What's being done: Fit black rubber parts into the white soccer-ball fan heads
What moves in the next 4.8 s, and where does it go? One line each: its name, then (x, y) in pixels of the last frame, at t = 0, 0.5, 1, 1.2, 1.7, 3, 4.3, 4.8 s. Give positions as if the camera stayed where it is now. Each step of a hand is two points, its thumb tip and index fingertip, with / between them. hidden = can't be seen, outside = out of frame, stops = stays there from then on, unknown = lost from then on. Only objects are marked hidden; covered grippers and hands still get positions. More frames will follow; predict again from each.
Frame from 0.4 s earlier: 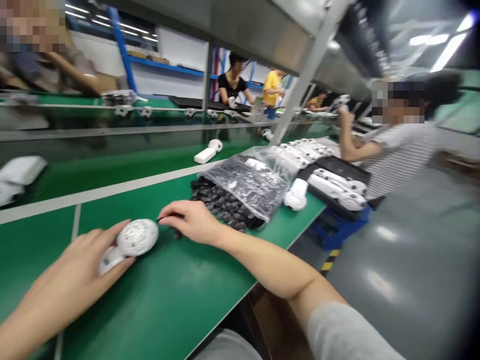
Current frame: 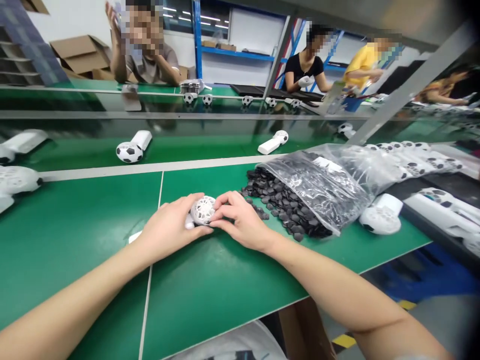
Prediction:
black rubber patch: (209, 222) hidden hidden hidden hidden (194, 221) hidden hidden
black rubber patch: hidden hidden hidden hidden hidden (222, 208) (207, 223) (200, 231)
left hand: (210, 227)/(205, 197) (211, 225)/(206, 200) (211, 223)/(206, 199) (212, 223)/(206, 200) (210, 220)/(203, 197) (190, 223)/(208, 200) (211, 227)/(207, 201) (209, 235)/(213, 205)
right hand: (212, 223)/(213, 224) (208, 224)/(208, 198) (209, 222)/(206, 199) (209, 221)/(206, 199) (209, 219)/(206, 197) (225, 206)/(221, 209) (210, 222)/(211, 205) (229, 199)/(228, 198)

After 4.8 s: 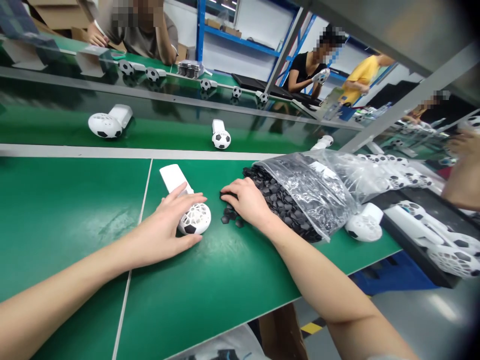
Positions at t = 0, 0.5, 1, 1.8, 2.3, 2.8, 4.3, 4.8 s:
white soccer-ball handheld fan: (366, 224) (366, 224) (366, 224) (366, 224) (366, 224) (366, 224) (380, 222) (377, 233)
black rubber patch: (223, 194) (215, 201) (201, 225) hidden hidden hidden hidden hidden
black rubber patch: hidden hidden hidden (216, 199) (217, 195) (191, 220) hidden hidden
left hand: (200, 234)/(206, 201) (190, 235)/(207, 205) (194, 237)/(209, 208) (204, 229)/(195, 202) (186, 222)/(191, 196) (191, 226)/(195, 204) unknown
right hand: (223, 196)/(222, 194) (223, 203)/(217, 200) (207, 226)/(201, 229) (215, 206)/(213, 201) (219, 197)/(214, 197) (194, 221)/(195, 222) (354, 226)/(371, 212) (406, 302)/(421, 248)

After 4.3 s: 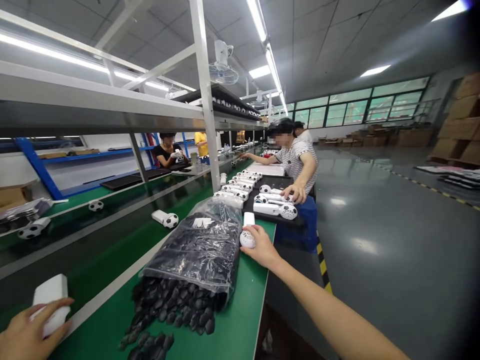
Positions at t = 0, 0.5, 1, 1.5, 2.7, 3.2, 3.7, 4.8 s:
white soccer-ball handheld fan: (248, 233) (203, 298) outside outside outside outside outside outside
right hand: (244, 248)/(242, 229) (235, 348)/(214, 293) outside (119, 357)/outside outside outside outside outside

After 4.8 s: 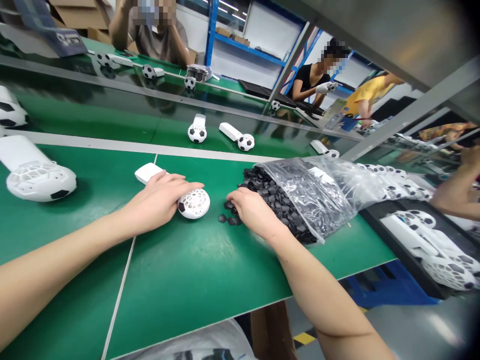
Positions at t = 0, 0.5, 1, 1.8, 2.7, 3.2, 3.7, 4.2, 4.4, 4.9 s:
white soccer-ball handheld fan: (180, 195) (181, 195) (185, 198) (188, 196) (193, 199) (194, 200) (179, 201) (178, 209) (179, 208) (182, 203)
black rubber patch: hidden hidden hidden hidden hidden hidden (224, 206) (202, 215) (207, 210) hidden
left hand: (174, 198)/(201, 187) (199, 220)/(202, 187) (206, 224)/(202, 190) (201, 222)/(203, 188) (196, 227)/(207, 201) (199, 227)/(206, 203) (204, 231)/(200, 191) (203, 223)/(201, 189) (200, 225)/(204, 193) (202, 228)/(208, 198)
right hand: (234, 201)/(226, 202) (232, 205)/(227, 207) (237, 199)/(231, 198) (239, 201)/(236, 203) (205, 221)/(206, 221) (210, 211)/(216, 205) (226, 206)/(226, 211) (205, 217)/(205, 218) (211, 210)/(204, 210) (214, 219)/(213, 220)

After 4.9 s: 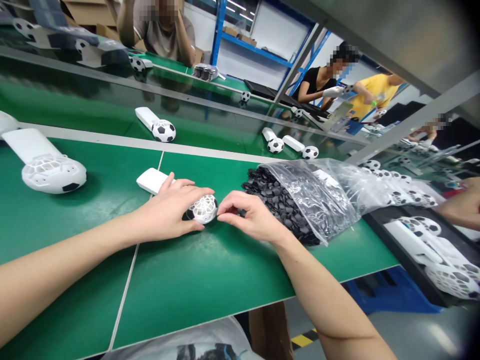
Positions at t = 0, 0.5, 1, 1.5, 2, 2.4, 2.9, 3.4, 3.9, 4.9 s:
white soccer-ball handheld fan: (45, 164) (45, 164) (45, 164) (45, 164) (45, 164) (45, 164) (45, 164) (45, 164) (45, 164) (168, 141)
white soccer-ball handheld fan: (187, 200) (188, 199) (194, 203) (202, 201) (198, 199) (205, 205) (204, 203) (208, 197) (175, 115) (184, 117)
black rubber patch: (217, 215) (207, 216) hidden hidden hidden hidden hidden hidden hidden hidden
black rubber patch: hidden hidden hidden hidden (219, 213) (203, 221) (202, 217) (199, 218) hidden hidden
left hand: (207, 226)/(213, 196) (213, 221)/(212, 195) (208, 232)/(213, 200) (199, 227)/(215, 205) (203, 226)/(204, 205) (195, 228)/(204, 205) (203, 222)/(204, 206) (197, 222)/(205, 207) (183, 128)/(174, 124) (178, 147)/(175, 139)
right hand: (220, 217)/(219, 218) (211, 216)/(215, 214) (225, 204)/(228, 203) (226, 218)/(222, 215) (219, 216)/(216, 215) (206, 224)/(205, 223) (205, 219)/(206, 219) (199, 219)/(204, 216) (239, 194)/(237, 188) (243, 190)/(238, 189)

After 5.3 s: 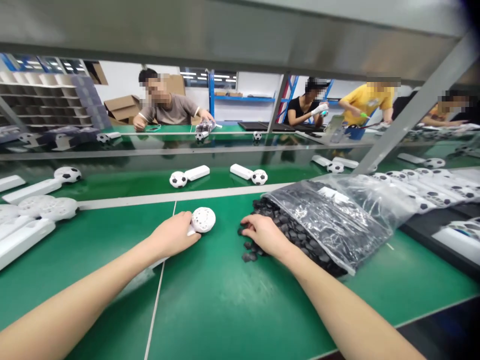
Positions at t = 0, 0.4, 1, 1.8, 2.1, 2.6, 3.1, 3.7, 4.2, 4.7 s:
white soccer-ball handheld fan: (191, 229) (197, 244) (202, 245) (203, 244) (201, 244) (202, 238) (202, 238) (201, 236) (202, 236) (208, 236)
black rubber patch: (245, 226) (237, 232) (213, 249) (214, 245) (211, 252) (205, 249) (206, 249) (204, 250) (204, 248) hidden
black rubber patch: hidden hidden hidden hidden (238, 229) (229, 238) (225, 243) (217, 251) (218, 250) (208, 257)
left hand: (197, 231)/(192, 227) (204, 243)/(210, 218) (223, 253)/(216, 219) (220, 253)/(218, 223) (203, 251)/(218, 227) (198, 243)/(221, 226) (199, 245)/(220, 226) (226, 257)/(220, 226) (225, 256)/(221, 231) (222, 267)/(225, 236)
right hand: (244, 228)/(240, 225) (238, 227)/(234, 226) (216, 248)/(218, 251) (220, 242)/(217, 224) (237, 231)/(237, 229) (231, 239)/(228, 240) (229, 246)/(225, 247) (221, 250)/(222, 252) (218, 252)/(219, 232) (246, 220)/(244, 218)

